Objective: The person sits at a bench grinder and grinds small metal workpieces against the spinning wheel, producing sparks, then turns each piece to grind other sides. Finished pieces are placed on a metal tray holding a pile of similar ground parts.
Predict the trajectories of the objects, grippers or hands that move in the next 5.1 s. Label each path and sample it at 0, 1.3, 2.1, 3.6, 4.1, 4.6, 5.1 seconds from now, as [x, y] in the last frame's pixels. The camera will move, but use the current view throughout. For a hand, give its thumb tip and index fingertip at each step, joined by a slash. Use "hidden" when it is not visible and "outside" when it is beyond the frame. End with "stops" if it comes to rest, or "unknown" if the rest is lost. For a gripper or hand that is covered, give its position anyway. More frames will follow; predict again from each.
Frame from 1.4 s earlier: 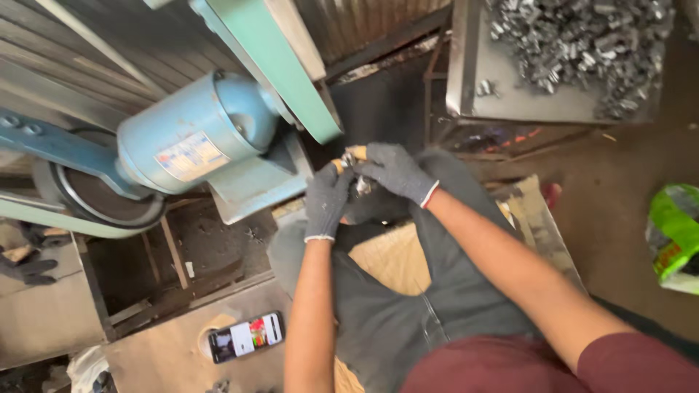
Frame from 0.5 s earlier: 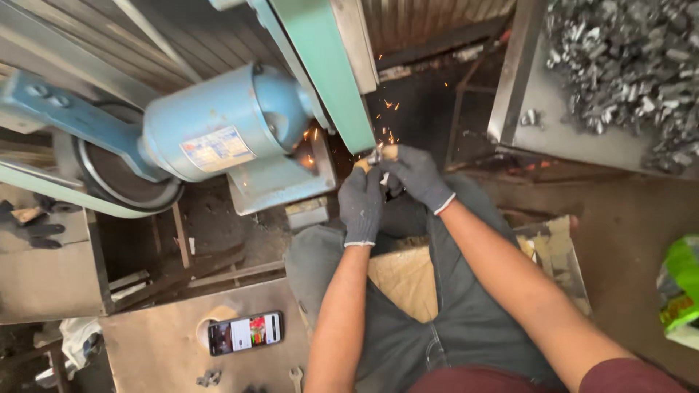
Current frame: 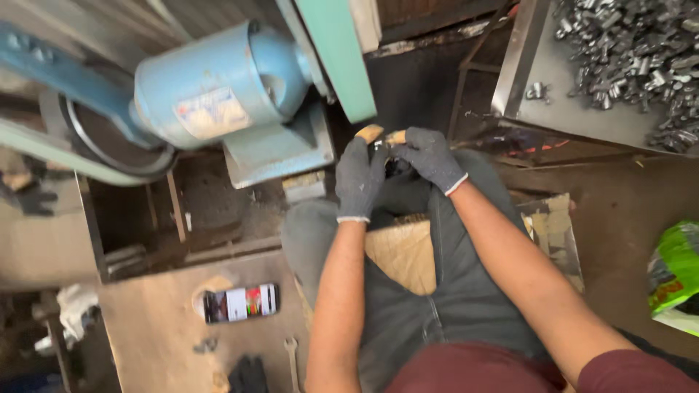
small metal workpiece: [381, 143] [385, 138] [387, 123] [391, 147] [371, 138] [369, 135] [379, 117]
left hand: [382, 145]/[371, 132] [379, 146]/[374, 131] [383, 126]/[379, 137] [389, 160]/[392, 155] [372, 149]/[367, 149] [371, 144]/[364, 163] [379, 124]/[377, 133]
right hand: [391, 149]/[388, 139] [394, 140]/[386, 142] [399, 126]/[395, 123] [398, 149]/[389, 138] [375, 147]/[369, 143] [375, 142]/[372, 148] [388, 124]/[386, 125]

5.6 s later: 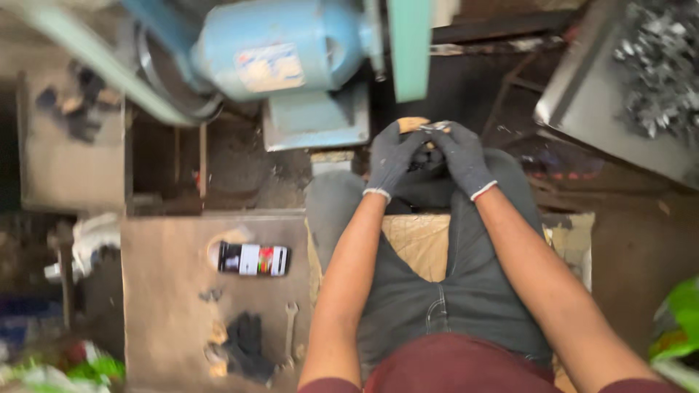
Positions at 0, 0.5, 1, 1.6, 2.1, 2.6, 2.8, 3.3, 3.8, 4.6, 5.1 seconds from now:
small metal workpiece: [434, 128] [420, 120] [428, 126] [411, 120] [426, 124] [420, 118] hidden hidden hidden hidden hidden
small metal workpiece: hidden hidden hidden hidden hidden hidden hidden hidden [466, 164] [448, 171] [451, 160]
left hand: [421, 131]/[421, 124] [419, 119]/[419, 126] [417, 129]/[420, 120] [407, 126]/[403, 136] [422, 125]/[414, 134] [413, 133]/[407, 134] [427, 146]/[422, 144] [453, 161]/[442, 157] [452, 187]/[457, 164] [449, 170]/[448, 174] [448, 172]/[449, 166]
right hand: [432, 132]/[429, 128] [431, 114]/[431, 117] [431, 139]/[424, 125] [421, 126]/[417, 126] [435, 127]/[431, 124] [432, 128]/[430, 117] [537, 115]/[536, 105] [600, 115]/[618, 97] [457, 171]/[467, 140] [458, 178]/[454, 169] [455, 176]/[452, 156]

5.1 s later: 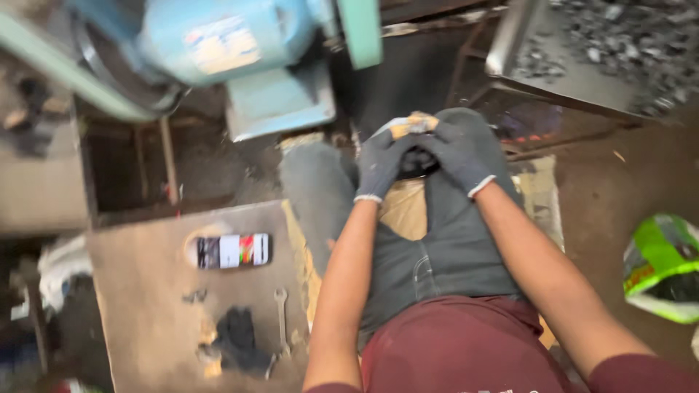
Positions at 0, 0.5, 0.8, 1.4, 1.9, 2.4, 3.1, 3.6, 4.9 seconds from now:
small metal workpiece: [416, 123] [377, 104] [372, 100] [375, 97] [386, 80] [385, 101] [378, 89] [382, 98] [383, 86]
left hand: [414, 135]/[415, 130] [378, 112]/[374, 112] [371, 107]/[372, 114] [374, 112]/[369, 115] [381, 90]/[379, 94] [384, 99]/[376, 93] [379, 99]/[377, 100] [376, 101]/[375, 90] [377, 103]/[376, 111]
right hand: [421, 138]/[417, 120] [383, 109]/[378, 104] [380, 100]/[378, 103] [382, 100]/[376, 102] [391, 88]/[386, 84] [393, 106]/[393, 94] [391, 85]/[392, 86] [393, 107]/[384, 98] [395, 86]/[390, 83]

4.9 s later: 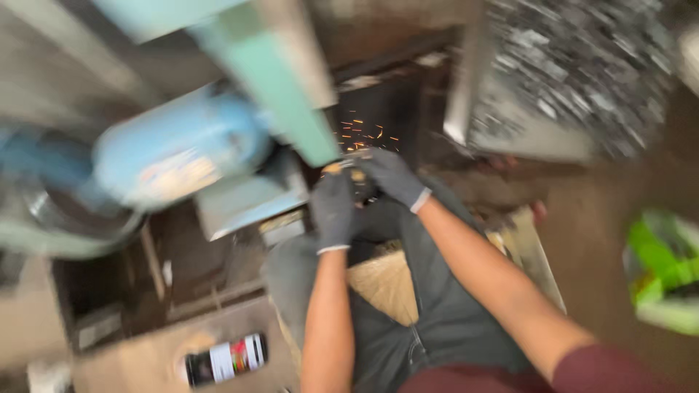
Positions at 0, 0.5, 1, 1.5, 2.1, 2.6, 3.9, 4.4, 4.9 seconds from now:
small metal workpiece: hidden hidden [373, 194] [340, 178] [341, 165] [350, 168] [355, 176] [339, 167] [354, 167]
left hand: [347, 178]/[347, 184] [389, 189]/[380, 185] [371, 203]/[369, 194] [341, 184]/[335, 188] [344, 176]/[344, 184] [349, 172]/[346, 171] [345, 181]/[344, 169] [337, 172]/[337, 181] [349, 172]/[345, 173]
right hand: [361, 161]/[356, 157] [483, 88]/[495, 74] [375, 202]/[371, 181] [345, 182]/[336, 175] [351, 172]/[344, 169] [360, 171]/[356, 164] [364, 186]/[355, 176] [347, 170]/[342, 172] [363, 166]/[358, 163]

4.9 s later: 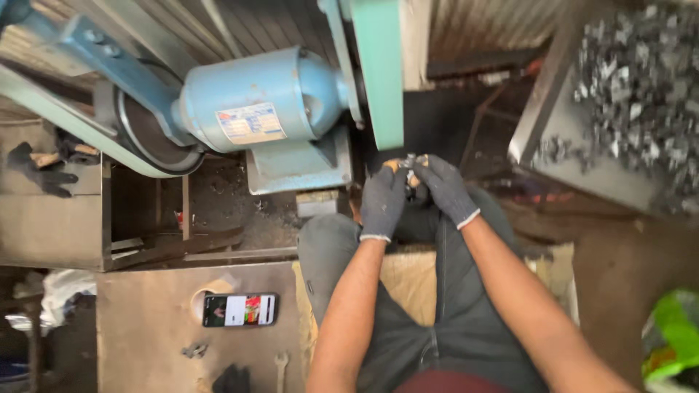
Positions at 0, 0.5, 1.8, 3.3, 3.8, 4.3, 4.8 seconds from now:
small metal workpiece: hidden hidden hidden [395, 164] [397, 160] [396, 157] [406, 148]
left hand: [402, 166]/[397, 166] [399, 172]/[398, 169] [428, 195]/[428, 188] [396, 177]/[391, 187] [395, 172]/[392, 182] [396, 167]/[391, 176] [404, 154]/[403, 162]
right hand: [416, 164]/[412, 160] [433, 159]/[429, 148] [487, 146]/[484, 137] [398, 172]/[391, 168] [402, 170]/[398, 166] [405, 165]/[400, 161] [414, 156]/[410, 155]

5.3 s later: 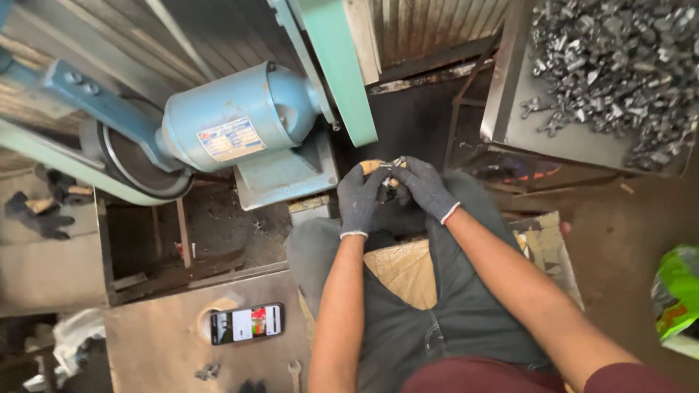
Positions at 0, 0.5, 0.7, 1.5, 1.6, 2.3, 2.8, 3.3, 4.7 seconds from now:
small metal workpiece: [391, 165] [383, 151] [389, 156] [374, 159] [373, 157] [384, 152] hidden hidden hidden
small metal workpiece: hidden hidden hidden hidden hidden hidden [532, 100] [410, 181] [380, 154]
left hand: [383, 168]/[381, 164] [381, 157]/[380, 163] [378, 167]/[378, 160] [369, 160]/[370, 171] [371, 162]/[370, 172] [379, 169]/[377, 166] [421, 182]/[410, 185] [403, 195]/[399, 181] [379, 165]/[377, 165]
right hand: [392, 168]/[390, 169] [391, 151]/[391, 147] [397, 163]/[396, 156] [379, 157]/[377, 159] [382, 159]/[378, 158] [400, 153]/[394, 146] [532, 101]/[529, 86] [417, 180]/[408, 172] [388, 160]/[383, 154]

